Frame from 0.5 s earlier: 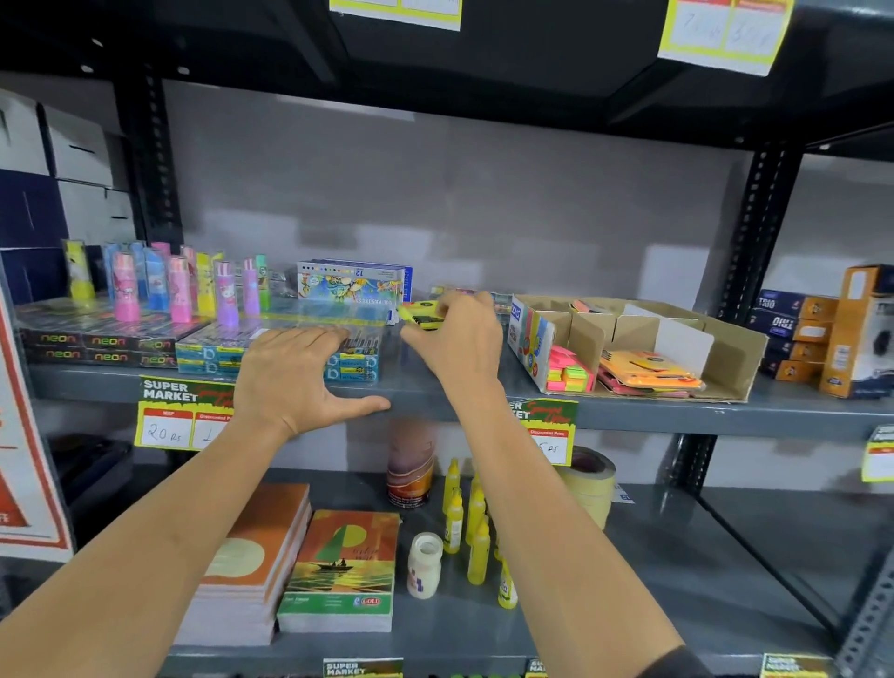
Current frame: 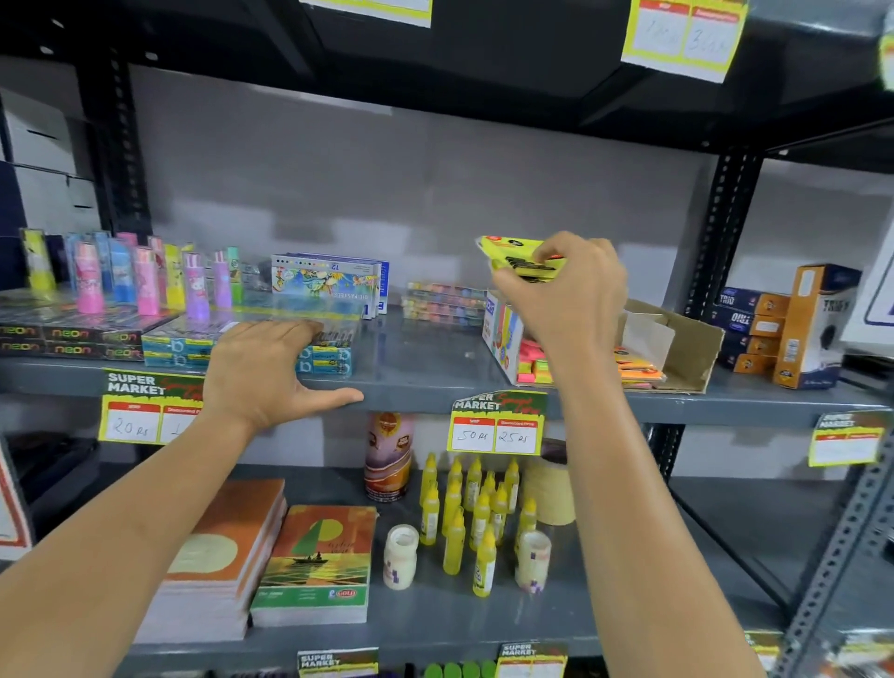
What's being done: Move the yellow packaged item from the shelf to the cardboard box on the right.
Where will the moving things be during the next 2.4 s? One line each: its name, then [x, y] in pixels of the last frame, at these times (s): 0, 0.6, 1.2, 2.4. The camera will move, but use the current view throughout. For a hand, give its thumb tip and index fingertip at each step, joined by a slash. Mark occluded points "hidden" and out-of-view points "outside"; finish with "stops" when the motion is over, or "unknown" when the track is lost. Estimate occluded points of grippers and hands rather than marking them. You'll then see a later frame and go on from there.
yellow packaged item: [518, 256] [608, 332] [608, 348] [609, 332]
right hand: [506, 264]/[531, 257] [589, 337]/[617, 330] [626, 368]/[624, 352] [643, 350]/[638, 344]

